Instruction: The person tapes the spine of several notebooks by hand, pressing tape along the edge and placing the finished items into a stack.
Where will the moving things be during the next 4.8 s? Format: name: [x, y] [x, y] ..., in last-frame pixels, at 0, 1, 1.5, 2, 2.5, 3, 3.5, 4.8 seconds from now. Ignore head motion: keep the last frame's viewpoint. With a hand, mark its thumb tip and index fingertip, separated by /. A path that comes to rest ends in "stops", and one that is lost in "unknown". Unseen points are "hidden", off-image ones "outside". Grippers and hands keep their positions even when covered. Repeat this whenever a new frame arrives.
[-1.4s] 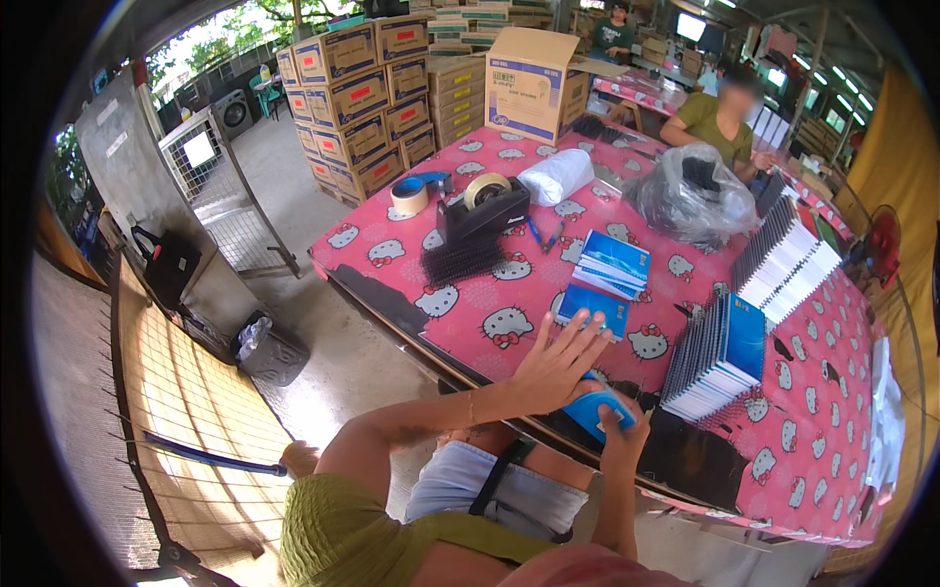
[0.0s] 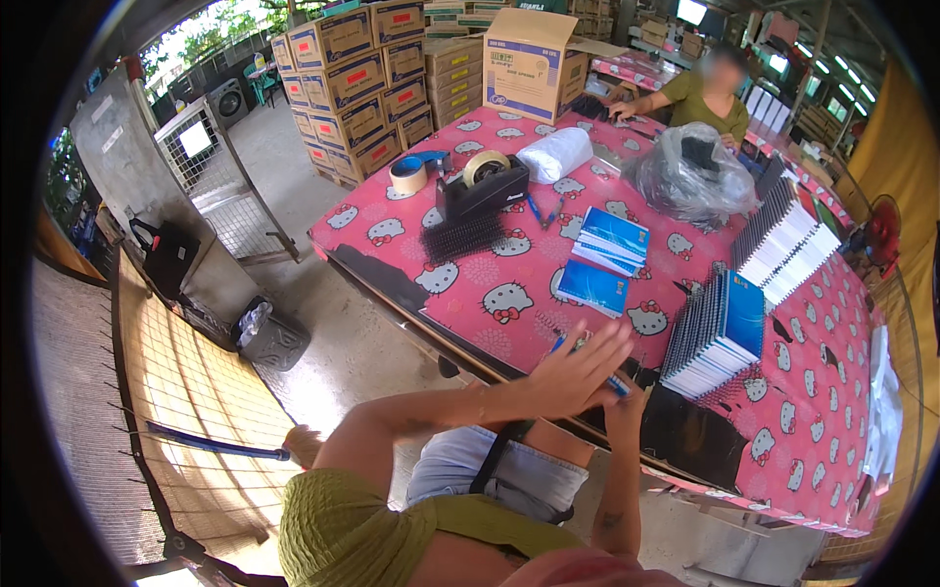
blue notebook: [595, 368] [588, 374] [591, 380] [589, 375] [756, 278] [743, 311] stops
blue notebook: [593, 286] [593, 286] [593, 286] [593, 286] [593, 286] [593, 286] [610, 367] [594, 370]
left hand: [609, 404]/[625, 350] [615, 385]/[615, 376] [609, 386]/[613, 378] [602, 382]/[617, 369] [720, 275]/[741, 276] [690, 292]/[709, 289] [588, 355]/[612, 343] [568, 330]/[576, 314]
right hand: [598, 383]/[598, 372] [630, 388]/[634, 377] [628, 386]/[633, 386] [619, 389]/[630, 374] [748, 358]/[768, 341] [749, 373]/[776, 354] [626, 374]/[657, 350] [606, 380]/[608, 364]

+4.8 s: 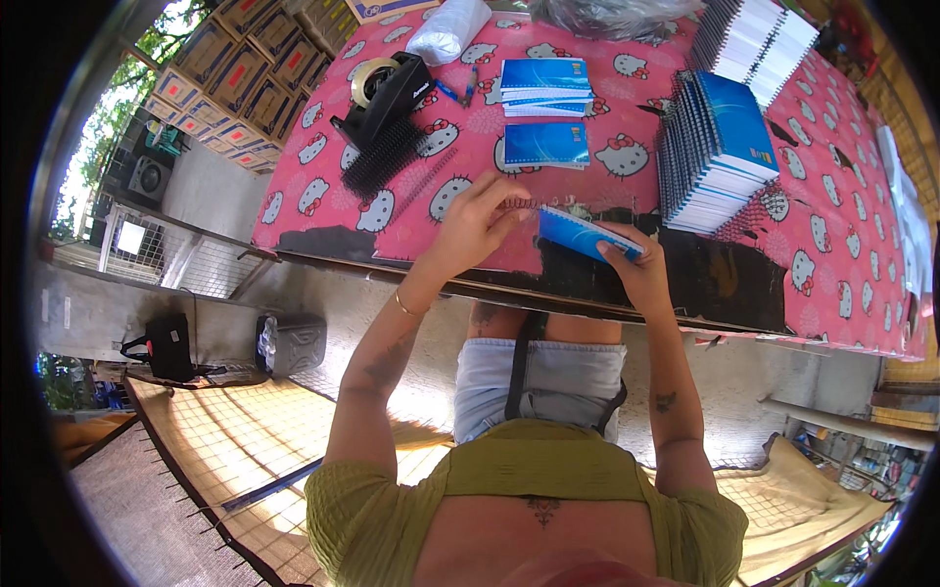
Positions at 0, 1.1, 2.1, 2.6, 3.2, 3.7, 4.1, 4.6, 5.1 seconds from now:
blue notebook: [585, 236] [590, 260] [582, 247] [565, 245] [569, 240] [564, 242] [564, 241] [580, 254] [612, 248]
black spiral coil: [517, 204] hidden [574, 232] [569, 230] [550, 218] [565, 228] [567, 227] hidden hidden
left hand: [529, 208]/[531, 185] [585, 259]/[561, 187] [601, 290]/[581, 220] [602, 314]/[588, 247] [609, 291]/[592, 218] [603, 307]/[592, 243] [606, 279]/[610, 234] [601, 251]/[606, 239] [606, 243]/[615, 222]
right hand: [600, 245]/[596, 226] [601, 260]/[599, 240] [587, 255]/[584, 231] [587, 255]/[583, 233] [589, 247]/[583, 229] [585, 249]/[582, 228] [586, 252]/[584, 238] [627, 257]/[625, 237] [643, 241]/[652, 218]

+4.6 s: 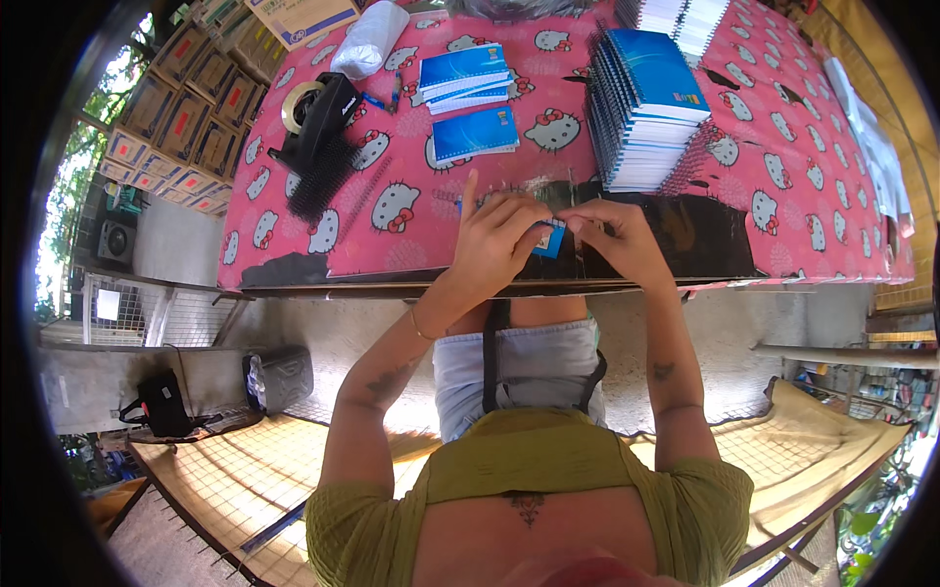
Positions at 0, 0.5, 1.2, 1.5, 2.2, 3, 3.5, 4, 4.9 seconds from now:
blue notebook: [524, 235] [552, 222] [668, 73] [659, 67] stops
blue notebook: [474, 134] [474, 134] [474, 134] [474, 134] [508, 176] [529, 207] [521, 209] [522, 211] [522, 219]
black spiral coil: hidden hidden hidden hidden [355, 201] [355, 201] [349, 214] [442, 205] [492, 194]
left hand: [543, 227]/[544, 215] [540, 218]/[545, 195] [598, 13]/[594, 16] [623, 63]/[592, 45] [513, 210]/[508, 163] [513, 222]/[513, 188] [401, 173]/[385, 154] [454, 208]/[454, 192] [494, 208]/[482, 165]
right hand: [569, 229]/[565, 210] [579, 209]/[584, 184] [717, 67]/[710, 48] [697, 63]/[688, 40] [549, 246]/[545, 201] [549, 218]/[565, 185] [539, 213]/[540, 196] [540, 217]/[537, 199] [538, 221]/[536, 204]

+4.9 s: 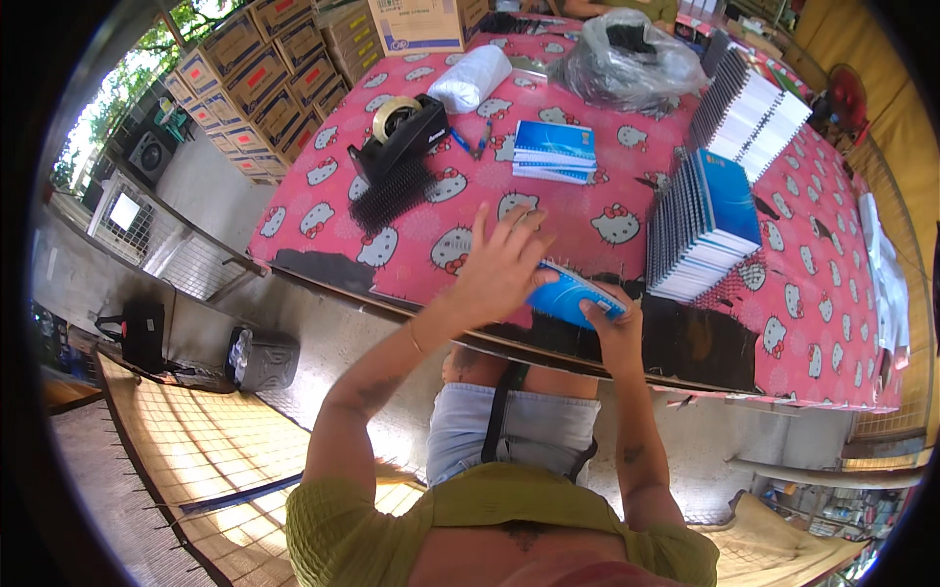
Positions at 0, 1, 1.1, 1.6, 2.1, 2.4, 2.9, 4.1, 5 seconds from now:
blue notebook: [571, 298] [558, 299] [557, 309] [566, 306] [551, 300] [558, 307] [564, 307] [727, 191] [727, 191]
black spiral coil: [558, 270] hidden hidden hidden [526, 275] hidden hidden hidden hidden
left hand: [551, 281]/[551, 239] [565, 343]/[554, 277] [573, 295]/[550, 219] [587, 304]/[567, 233] [586, 341]/[580, 275] [573, 317]/[579, 286] [574, 301]/[580, 289] [688, 192]/[710, 194] [541, 158]/[552, 146]
right hand: [583, 303]/[585, 287] [561, 301]/[563, 281] [552, 306]/[551, 287] [565, 304]/[565, 283] [560, 313]/[561, 291] [557, 316]/[557, 297] [568, 312]/[570, 291] [735, 242]/[752, 213] [592, 284]/[598, 245]

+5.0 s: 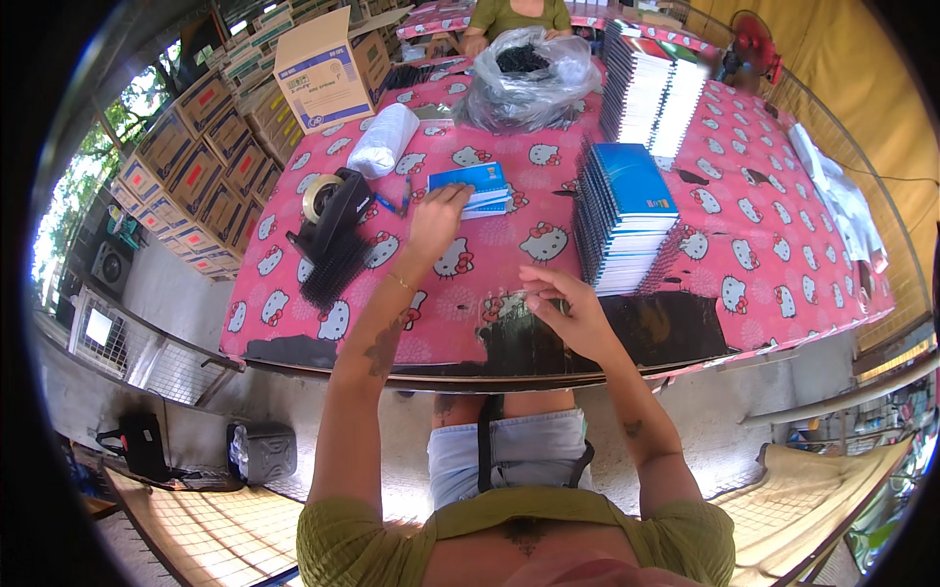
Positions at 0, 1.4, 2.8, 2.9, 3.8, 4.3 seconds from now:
blue notebook: [470, 181] [517, 312] [516, 319] [516, 320] [519, 341] [524, 344]
black spiral coil: hidden [367, 269] [473, 299] [483, 300] hidden hidden
left hand: [461, 200]/[469, 186] [393, 278]/[396, 264] [481, 309]/[484, 290] [484, 310]/[486, 283] [518, 344]/[490, 288] [529, 371]/[506, 316]
right hand: [531, 305]/[526, 268] [533, 317]/[531, 302] [531, 323]/[526, 310] [531, 324]/[528, 311] [528, 335]/[527, 318] [525, 345]/[522, 326]

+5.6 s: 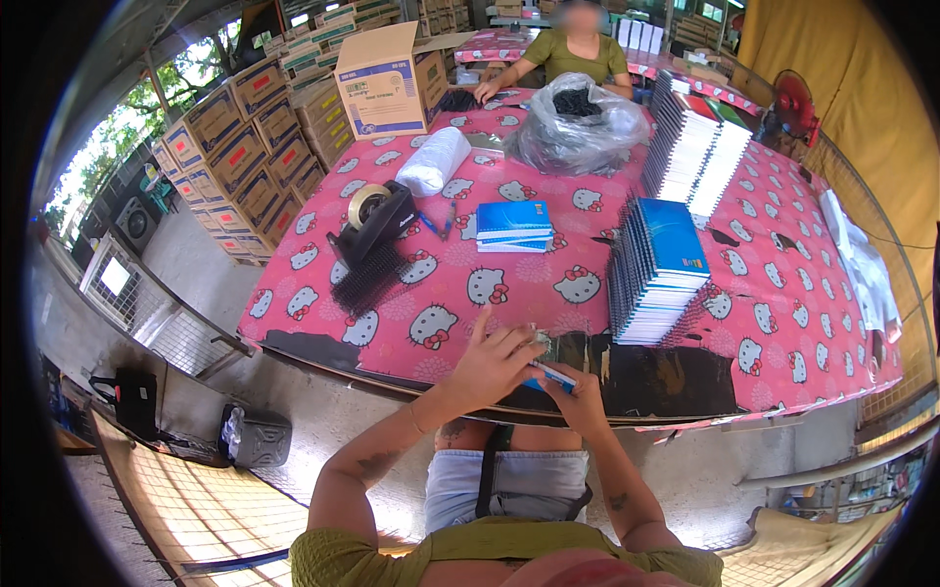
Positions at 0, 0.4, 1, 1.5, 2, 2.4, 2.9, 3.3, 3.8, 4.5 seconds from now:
blue notebook: [542, 376] [528, 363] [517, 359] [534, 366] [537, 371] [542, 370] [688, 234] [673, 233] stops
blue notebook: [513, 217] [513, 217] [513, 217] [513, 217] [513, 217] [513, 217] [513, 217] [513, 217] [514, 217] [525, 361]
left hand: [537, 378]/[537, 346] [555, 400]/[542, 343] [552, 411]/[548, 362] [553, 372]/[554, 356] [557, 372]/[557, 360] [552, 375]/[557, 357] [685, 197]/[695, 172] [583, 186]/[579, 172] [499, 248]/[510, 231] [381, 296]/[372, 283]
right hand: [541, 382]/[539, 366] [542, 378]/[539, 359] [541, 373]/[538, 354] [538, 381]/[540, 359] [575, 373]/[571, 370] [571, 368]/[579, 361] [706, 237]/[717, 201] [740, 253]/[747, 232] [584, 346]/[589, 322] [555, 355]/[565, 341]

